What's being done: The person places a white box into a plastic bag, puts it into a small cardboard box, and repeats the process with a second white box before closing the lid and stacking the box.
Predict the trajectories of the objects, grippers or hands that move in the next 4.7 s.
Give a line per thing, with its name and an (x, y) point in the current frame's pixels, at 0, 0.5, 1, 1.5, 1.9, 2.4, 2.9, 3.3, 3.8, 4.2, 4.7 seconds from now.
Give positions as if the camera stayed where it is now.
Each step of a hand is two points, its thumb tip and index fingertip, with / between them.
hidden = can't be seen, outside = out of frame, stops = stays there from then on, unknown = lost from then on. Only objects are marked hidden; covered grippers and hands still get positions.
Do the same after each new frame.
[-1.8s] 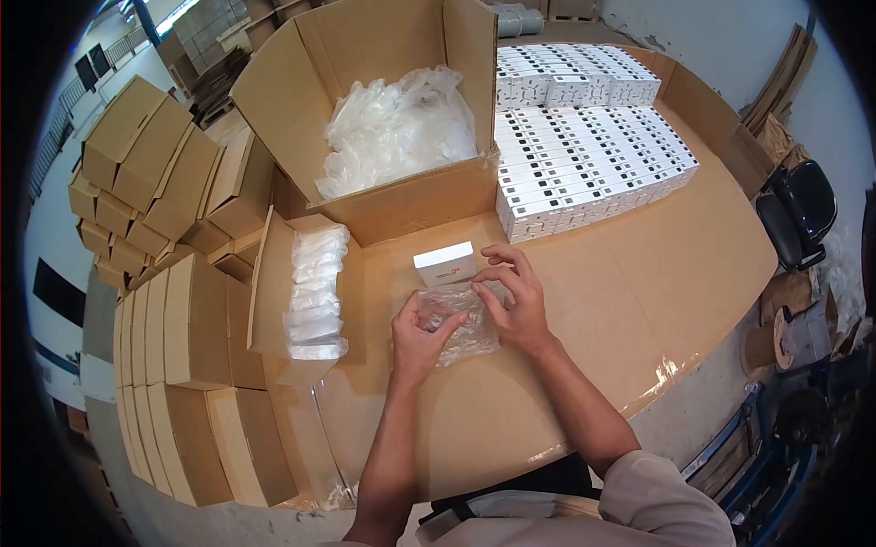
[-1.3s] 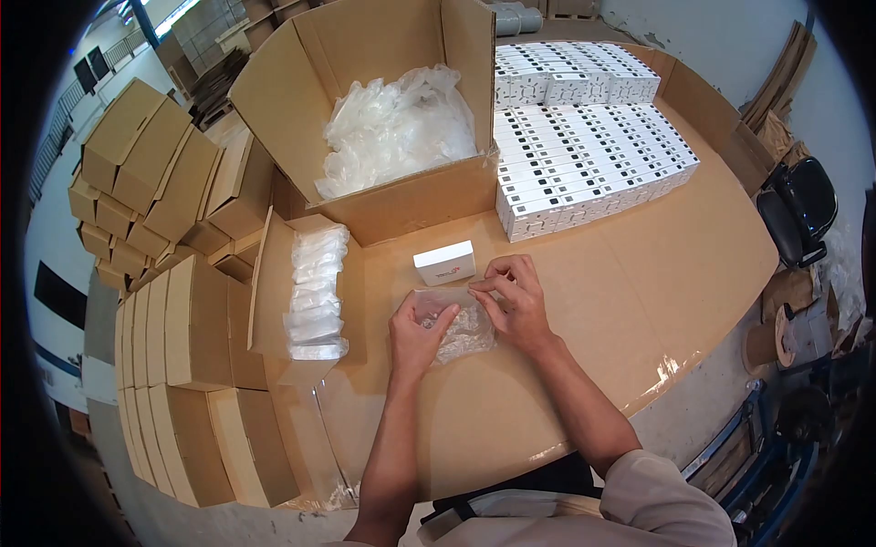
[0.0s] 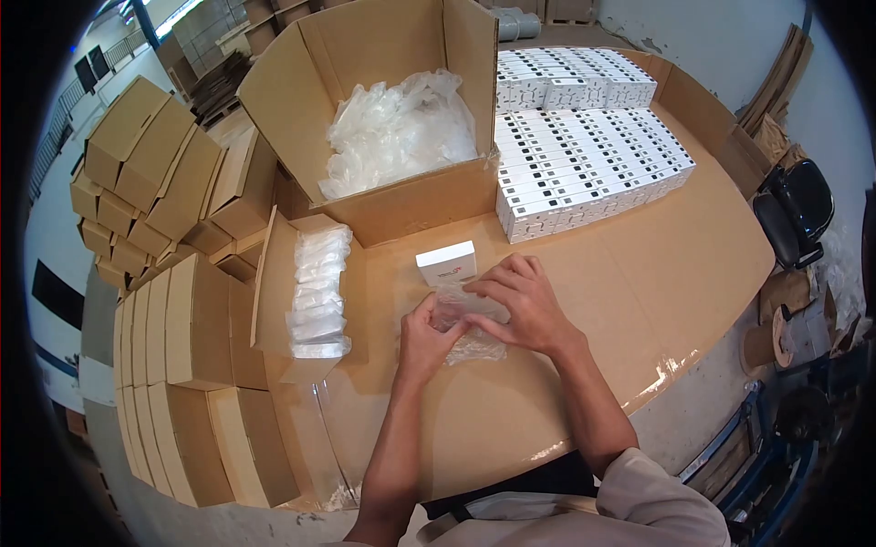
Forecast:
clear plastic bag: (463, 328) (449, 316) (456, 301) (458, 302) (462, 300) (459, 300) stops
small white box with red logo: (446, 263) (446, 263) (446, 263) (445, 262) (449, 256) (464, 224) (471, 221) (462, 254) (456, 269) (458, 272) (454, 276)
left hand: (472, 317)/(458, 304) (478, 330)/(462, 312) (470, 328)/(456, 312) (471, 326)/(458, 309) (474, 326)/(460, 309) (473, 325)/(459, 307) (470, 323)/(456, 306) (469, 320)/(454, 303) (468, 320)/(450, 299) (469, 314)/(453, 291) (440, 289)/(444, 285)
right hand: (481, 309)/(470, 287) (455, 305)/(453, 300) (496, 254)/(492, 228) (465, 272)/(461, 249) (468, 264)/(467, 240) (491, 238)/(504, 217) (501, 235)/(512, 223) (491, 252)/(500, 239) (482, 257)/(487, 243) (482, 255)/(487, 246) (478, 263)/(480, 250)

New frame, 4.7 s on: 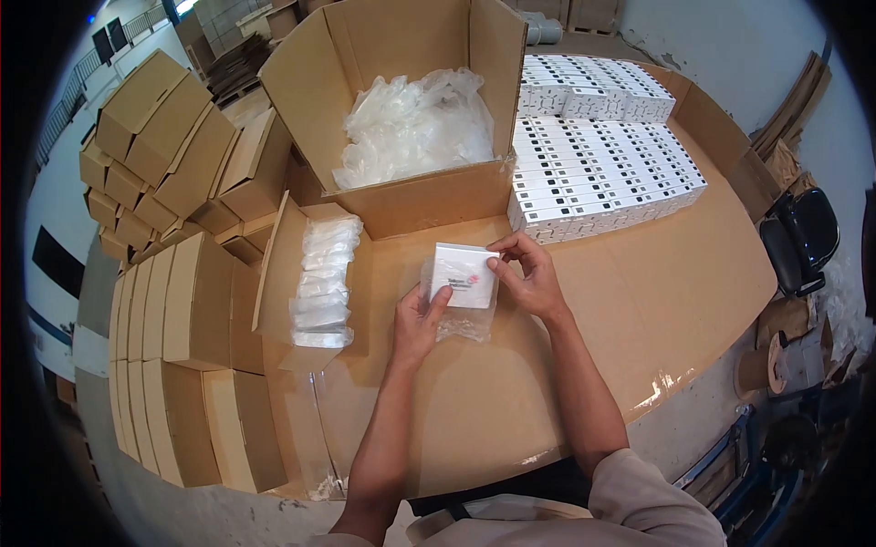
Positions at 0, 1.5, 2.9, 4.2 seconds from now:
small white box with red logo: (463, 276) (453, 292) stops
left hand: (447, 287)/(451, 284) (437, 277)/(442, 275) (433, 281)/(430, 275) (429, 277)/(419, 284)
right hand: (487, 265)/(490, 252) (473, 280)/(474, 269) (466, 280)/(464, 273) (469, 273)/(482, 276)

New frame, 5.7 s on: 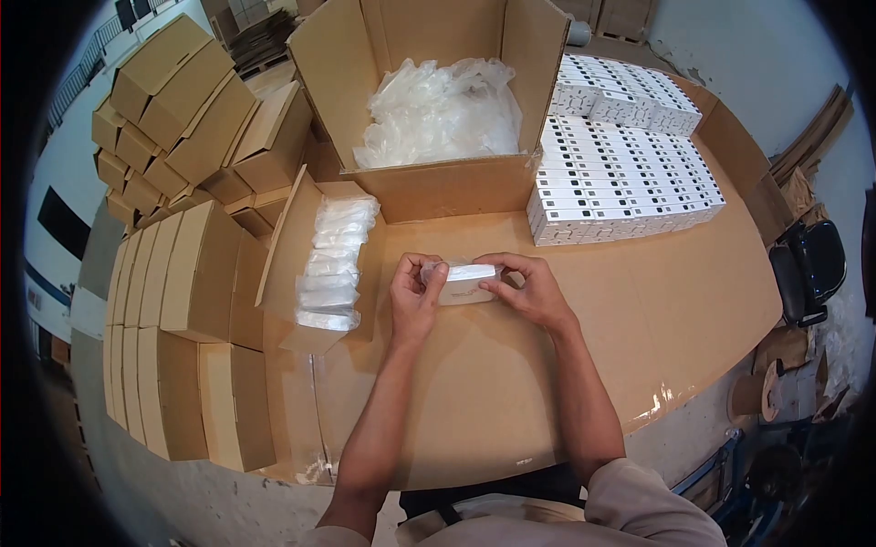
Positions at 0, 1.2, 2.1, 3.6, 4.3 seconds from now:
clear plastic bag: (464, 282) (462, 280) (420, 265) (307, 294) hidden
small white box with red logo: (465, 283) (464, 281) (424, 269) (308, 293) hidden
left hand: (444, 266)/(434, 265) (459, 282)/(444, 259) (444, 388)/(417, 350) unknown
right hand: (482, 284)/(478, 266) (484, 281)/(481, 253) (462, 283)/(464, 258) (348, 313)/(316, 294) (333, 338)/(314, 305)

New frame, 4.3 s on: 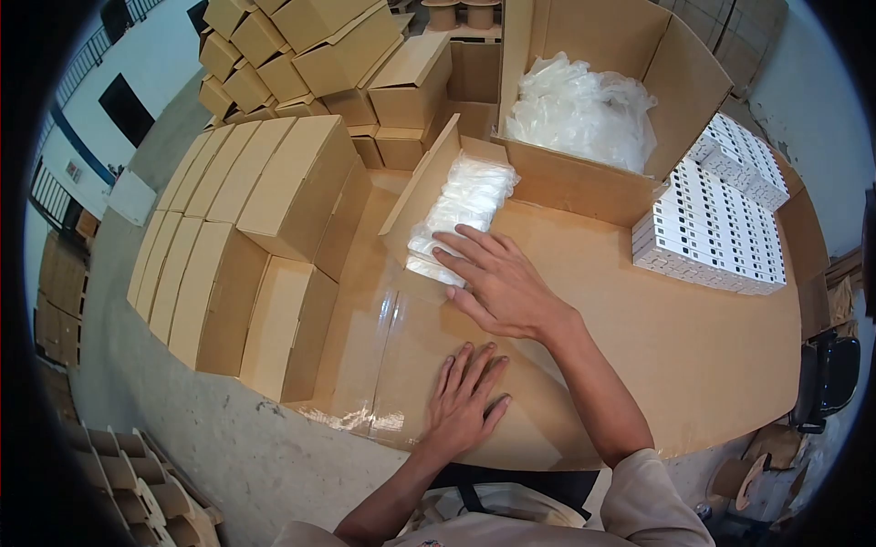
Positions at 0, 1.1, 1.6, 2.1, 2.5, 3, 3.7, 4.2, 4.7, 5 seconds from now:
small cardboard box of bagged items: (454, 219) (459, 218) (523, 321) (531, 329) (530, 329) (532, 331) (540, 342) stops
left hand: (507, 398)/(504, 359) (471, 267)/(404, 246) (477, 360)/(446, 296) (480, 352)/(446, 286) (476, 342)/(446, 299) (487, 352)/(458, 310) (487, 368)/(468, 321) (491, 361)/(476, 322) (487, 367)/(476, 345) (486, 367)/(476, 351)
right hand: (453, 292)/(441, 253) (639, 405)/(623, 381) (587, 397)/(633, 339) (563, 369)/(617, 321) (571, 361)/(618, 326) (575, 361)/(605, 337) (571, 388)/(575, 378) (579, 389)/(589, 371) (601, 385)/(617, 370) (610, 369)/(618, 362)

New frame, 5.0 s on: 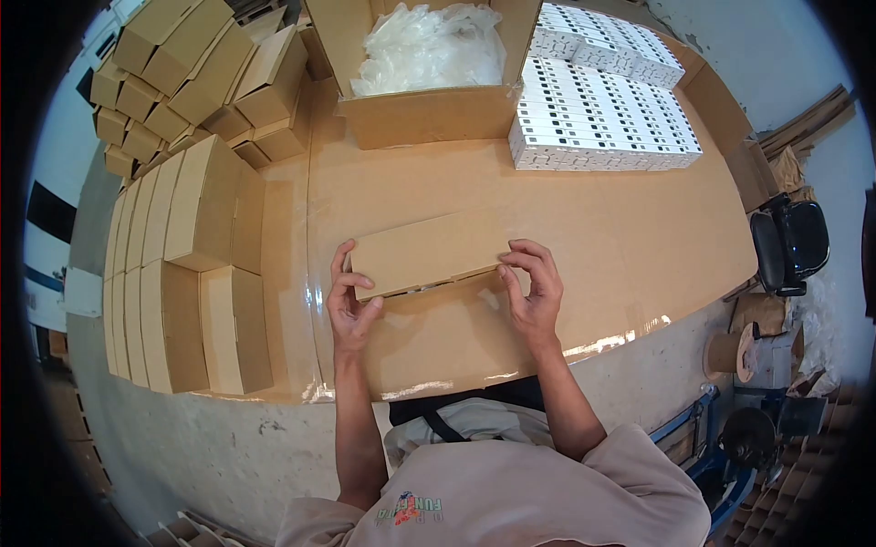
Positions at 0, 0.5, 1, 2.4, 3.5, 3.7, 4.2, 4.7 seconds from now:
small cardboard box of bagged items: (430, 257) (429, 255) (425, 258) (429, 254) (432, 252) (430, 255) (253, 308) (197, 357)
left hand: (383, 298)/(369, 287) (383, 297)/(372, 288) (382, 297)/(372, 289) (423, 296)/(389, 292) (412, 291)/(372, 252) (411, 305)/(378, 265) (280, 369)/(222, 368) (224, 395)/(191, 413)
right hand: (501, 268)/(505, 259) (474, 290)/(472, 283) (456, 293)/(456, 288) (501, 277)/(501, 264) (513, 263)/(516, 242) (541, 279)/(545, 256) (537, 286)/(539, 264) (535, 285)/(539, 264)

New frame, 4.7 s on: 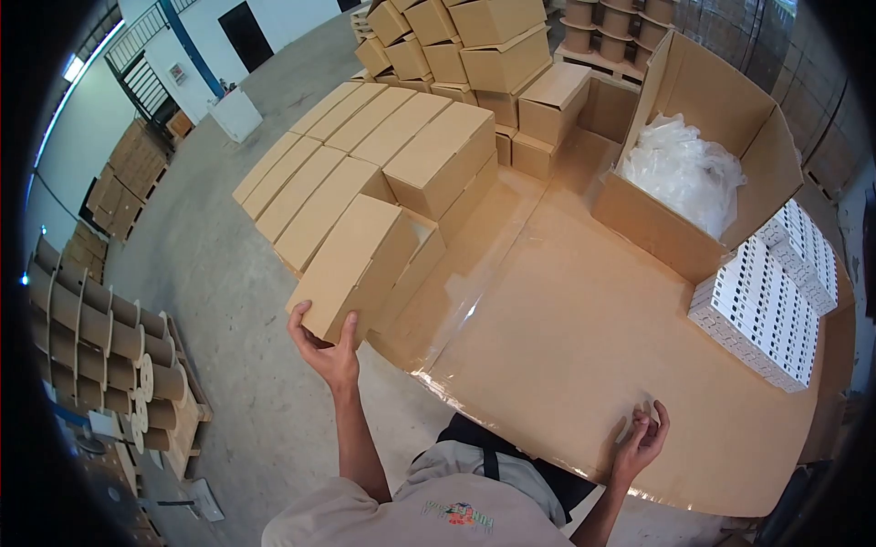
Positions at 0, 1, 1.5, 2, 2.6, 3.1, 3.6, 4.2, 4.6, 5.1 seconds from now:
small cardboard box of bagged items: (355, 268) (370, 245) stops
empty small cardboard box: (554, 101) (554, 101) (554, 101) (558, 108) (542, 301) (545, 310) (553, 310) (548, 319) (545, 315) (549, 303)
left hand: (351, 314)/(305, 300) (453, 273)/(407, 250) (572, 128)/(523, 97) (569, 127)/(519, 102) (524, 361)/(494, 325) (530, 372)/(484, 319) (523, 398)/(523, 347) (502, 415)/(515, 401) (529, 396)/(478, 338) (546, 374)/(506, 334)
right hand: (647, 415)/(659, 401) (648, 415)/(659, 402) (651, 418)/(661, 406) (649, 417)/(660, 405) (579, 375)/(601, 349) (546, 359)/(573, 328) (559, 358)/(580, 328) (564, 355)/(577, 333) (591, 294)/(610, 263) (629, 257)/(614, 265)

